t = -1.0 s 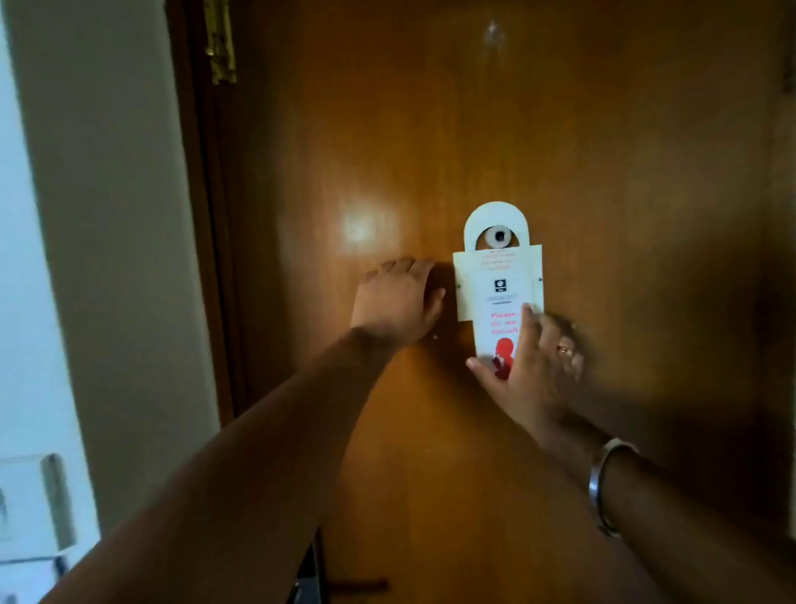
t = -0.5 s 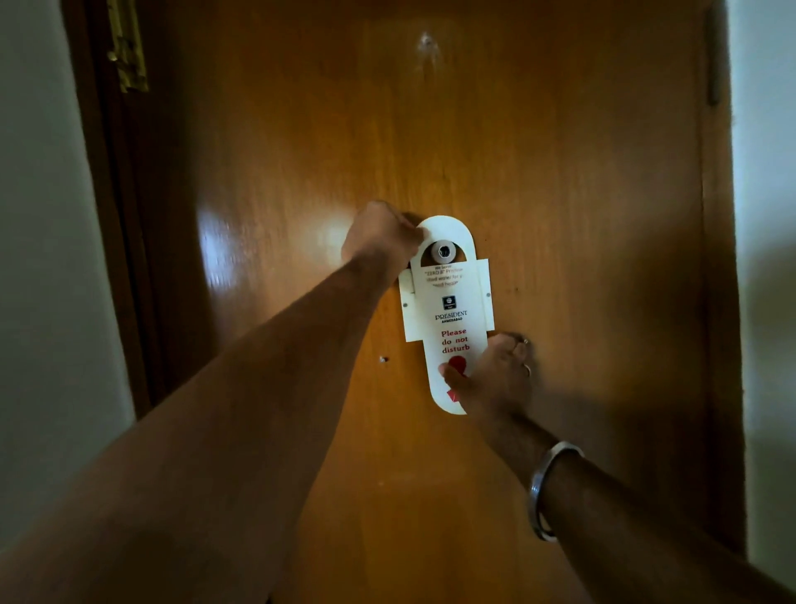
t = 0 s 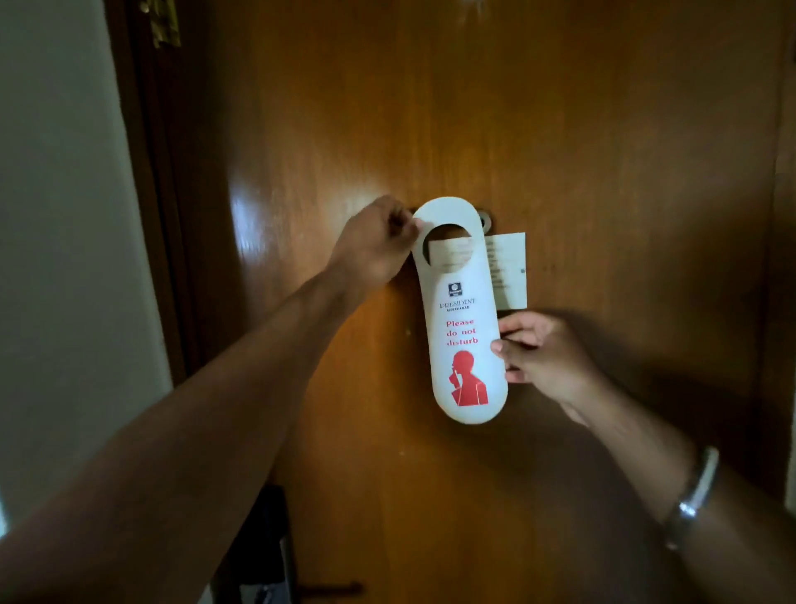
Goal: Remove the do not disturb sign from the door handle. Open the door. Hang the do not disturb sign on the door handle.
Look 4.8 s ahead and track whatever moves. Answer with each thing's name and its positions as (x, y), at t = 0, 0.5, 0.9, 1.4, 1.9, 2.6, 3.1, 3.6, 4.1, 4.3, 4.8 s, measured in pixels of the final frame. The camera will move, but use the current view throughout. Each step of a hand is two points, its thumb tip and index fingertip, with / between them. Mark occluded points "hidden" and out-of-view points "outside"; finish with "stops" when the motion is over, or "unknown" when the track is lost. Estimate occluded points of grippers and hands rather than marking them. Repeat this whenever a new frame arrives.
white do not disturb sign: (458, 309) (318, 451) (212, 535) (164, 564) outside outside outside hidden hidden hidden hidden
brown wooden door: (479, 442) (479, 442) (479, 442) (373, 513) (389, 579) outside outside hidden hidden hidden hidden
left hand: (425, 216)/(412, 227) (302, 513)/(316, 497) outside/(205, 599) outside outside outside outside unknown
right hand: (490, 339)/(491, 331) (357, 487)/(357, 480) outside outside outside outside unknown

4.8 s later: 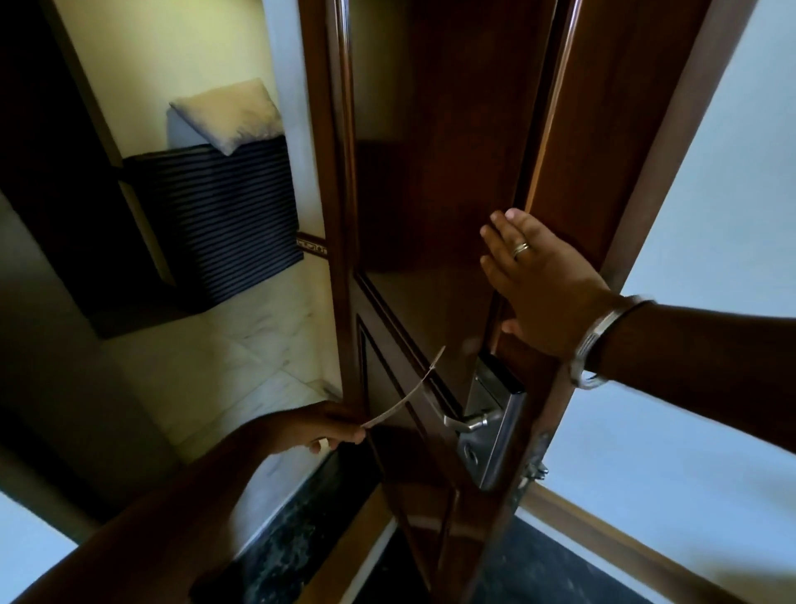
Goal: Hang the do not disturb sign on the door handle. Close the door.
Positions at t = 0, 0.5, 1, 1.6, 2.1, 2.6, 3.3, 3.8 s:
white do not disturb sign: (400, 401) (431, 433) (490, 446) (493, 445) (493, 445) (493, 445) hidden hidden
brown wooden door: (454, 280) (445, 269) (458, 277) (460, 276) (464, 275) (421, 267) (216, 248) (202, 195)
left hand: (365, 434)/(368, 430) (392, 460)/(399, 453) (509, 507)/(465, 451) (475, 433)/(460, 398) (506, 422)/(471, 419) (415, 446)/(403, 429) (114, 378)/outside (48, 260)/outside
right hand: (497, 321)/(474, 248) (497, 315)/(478, 248) (507, 312)/(492, 250) (515, 312)/(496, 255) (520, 315)/(497, 256) (425, 366)/(410, 286) (179, 319)/(176, 228) (94, 249)/(57, 171)

